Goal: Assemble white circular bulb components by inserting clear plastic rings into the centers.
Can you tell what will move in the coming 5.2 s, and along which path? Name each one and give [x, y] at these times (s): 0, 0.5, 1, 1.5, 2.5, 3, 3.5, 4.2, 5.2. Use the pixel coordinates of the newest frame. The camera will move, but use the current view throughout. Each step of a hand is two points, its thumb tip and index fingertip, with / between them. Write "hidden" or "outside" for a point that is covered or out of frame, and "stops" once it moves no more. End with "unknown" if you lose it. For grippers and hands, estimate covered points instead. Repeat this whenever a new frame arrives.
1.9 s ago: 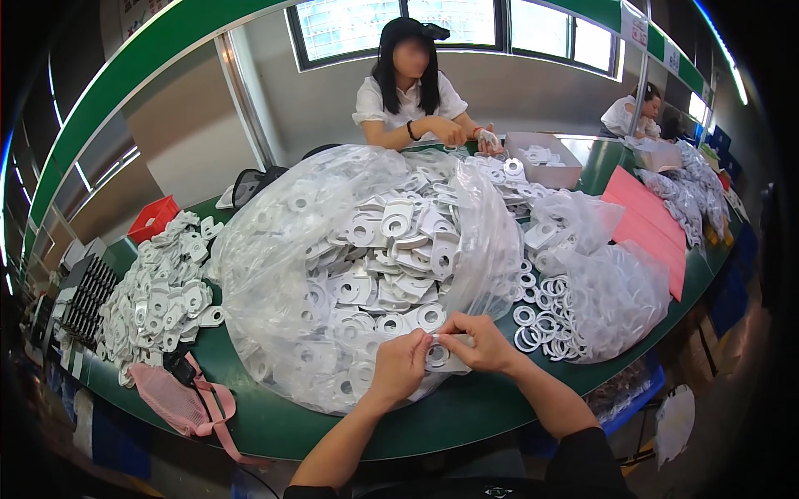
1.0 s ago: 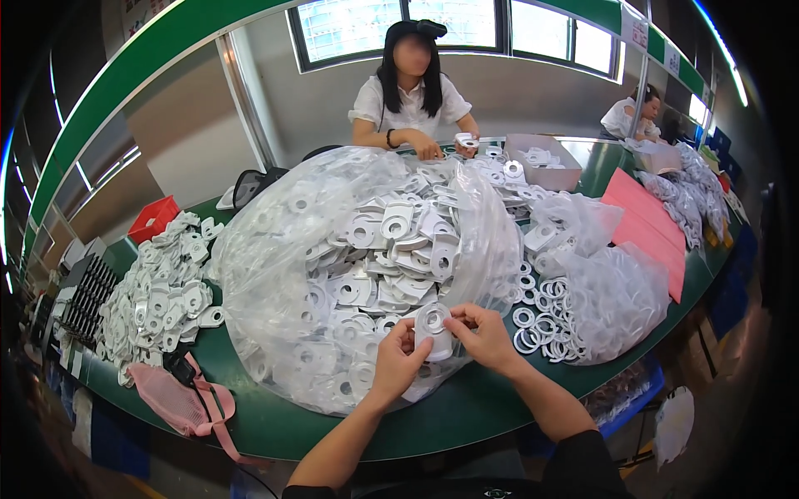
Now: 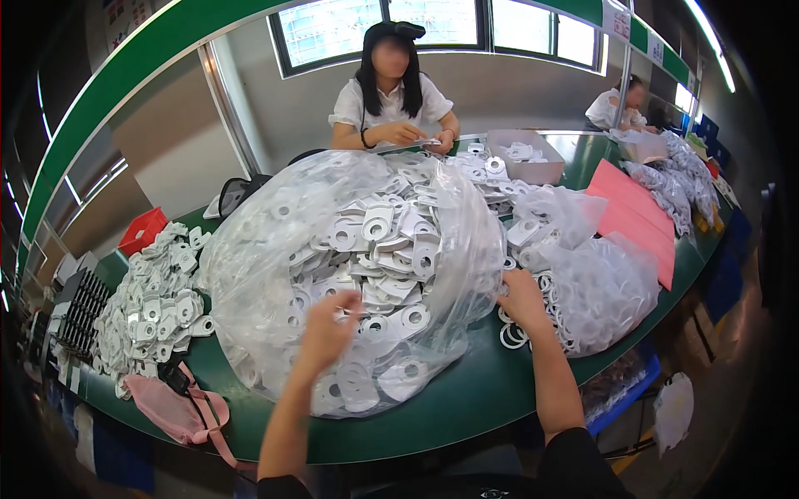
white plastic plate with round hole: [412, 319] [416, 320] [402, 332] [412, 335] [421, 342] [423, 343] [425, 346] [424, 328] [434, 351]
white plastic ring: hidden [527, 262] [400, 321] [408, 323] hidden hidden hidden hidden hidden
clear plastic ring: hidden hidden hidden [511, 334] [423, 331] [426, 332] [430, 339] [418, 319] [428, 350]
left hand: [356, 306]/[355, 296] [413, 322]/[406, 304] [392, 323]/[406, 322] [403, 326]/[412, 323] [413, 351]/[428, 323] [422, 343]/[428, 322] [431, 354]/[427, 331] [417, 334]/[417, 327] [415, 338]/[417, 341]
right hand: [497, 298]/[500, 283] [526, 262]/[528, 261] [419, 350]/[412, 338] [505, 330]/[501, 321] [450, 331]/[441, 327] [453, 333]/[443, 329] [438, 329]/[433, 325] [438, 314]/[432, 314] [431, 336]/[433, 334]

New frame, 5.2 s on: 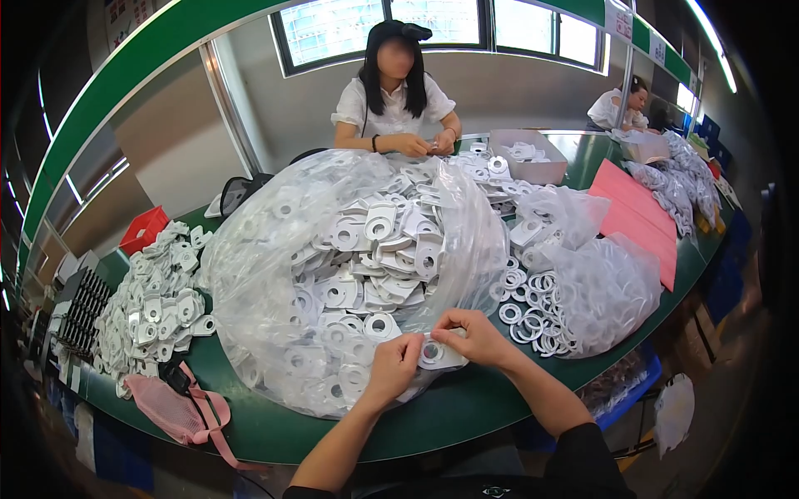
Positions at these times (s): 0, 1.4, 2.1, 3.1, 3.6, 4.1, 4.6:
white plastic plate with round hole: hidden hidden hidden [412, 349] [414, 343] [417, 340] [430, 352]
white plastic ring: hidden hidden [507, 312] [410, 338] [413, 330] hidden hidden
clear plastic ring: hidden hidden hidden hidden [530, 286] [420, 321] [431, 340]
left hand: [419, 338]/[421, 341] [133, 276]/[119, 289] [411, 299]/[400, 281] [406, 338]/[417, 332] [415, 343]/[419, 326] [422, 355]/[419, 321] [430, 358]/[432, 326]
right hand: [436, 337]/[437, 334] [487, 276]/[487, 273] [509, 305]/[516, 297] [489, 300]/[491, 291] [530, 297]/[532, 292] [437, 313]/[430, 305] [428, 335]/[420, 329]

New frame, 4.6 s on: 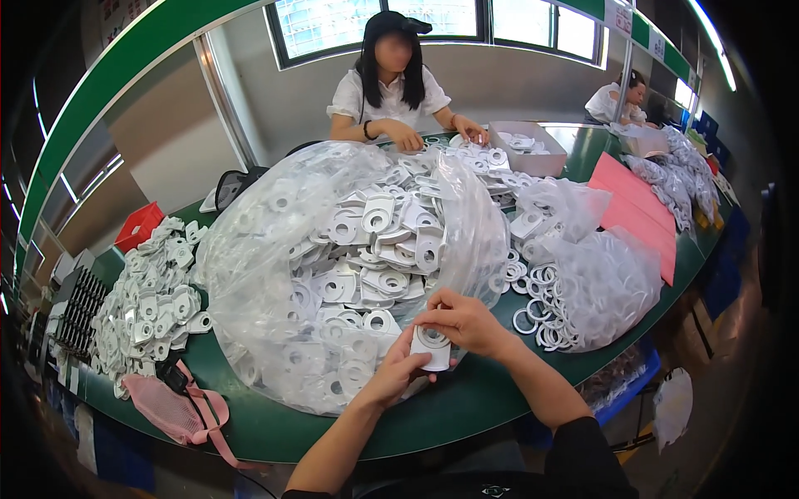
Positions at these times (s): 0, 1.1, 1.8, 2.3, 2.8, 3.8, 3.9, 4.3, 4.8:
white plastic plate with round hole: [431, 347] [428, 350] [424, 343] [420, 330] [424, 325] stops
clear plastic ring: [432, 334] [430, 337] [422, 342] [412, 324] [419, 319] [417, 318] [420, 319] stops
left hand: [431, 353]/[432, 320] [413, 333]/[418, 338] [410, 330]/[410, 340] [399, 323]/[405, 322] [441, 350]/[412, 305] [430, 347]/[408, 304] [431, 347]/[409, 302] [425, 341]/[404, 302] [426, 341]/[412, 306]
right hand: [429, 330]/[421, 323] [429, 320]/[425, 317] [427, 330]/[426, 323] [425, 321]/[420, 315] [426, 335]/[423, 307] [429, 316]/[429, 307] [427, 315]/[430, 311] [426, 322]/[425, 308] [428, 326]/[433, 310]

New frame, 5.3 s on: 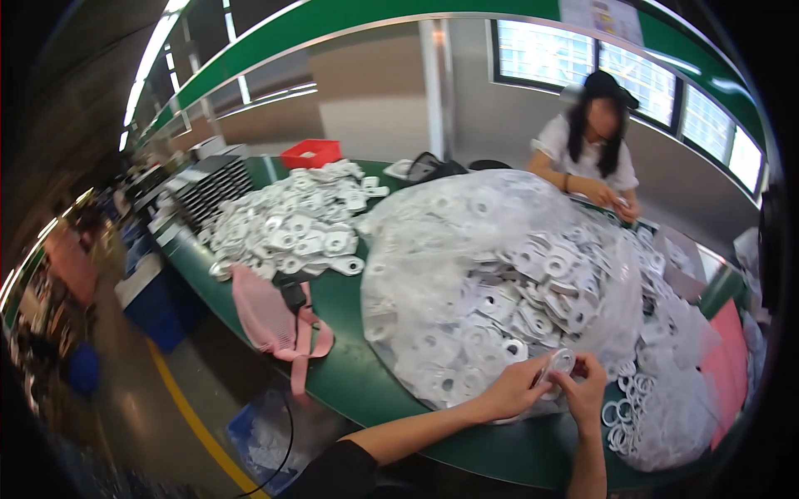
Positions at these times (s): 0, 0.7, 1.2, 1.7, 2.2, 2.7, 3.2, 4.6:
white plastic plate with round hole: [558, 367] [324, 201] hidden hidden hidden hidden hidden hidden
white plastic plate with round hole: hidden hidden hidden hidden hidden [519, 381] [539, 378] [532, 369]
large clear bag of white plates: [499, 289] [499, 289] [499, 289] [502, 295] [518, 290] [523, 298] stops
white plastic ring: hidden hidden hidden hidden hidden hidden [586, 353] [532, 359]
left hand: [550, 382]/[558, 346] [344, 201]/[331, 187] [476, 352]/[494, 324] [463, 398]/[473, 357] [503, 363]/[500, 317] [515, 339]/[502, 300] [521, 351]/[551, 367] [536, 377]/[536, 360]
right hand: [558, 370]/[566, 364] [590, 353]/[591, 346] [587, 355]/[589, 346] [511, 418]/[509, 393] [518, 387]/[518, 368] [613, 370]/[618, 369] [606, 354]/[599, 358] [609, 374]/[609, 374]

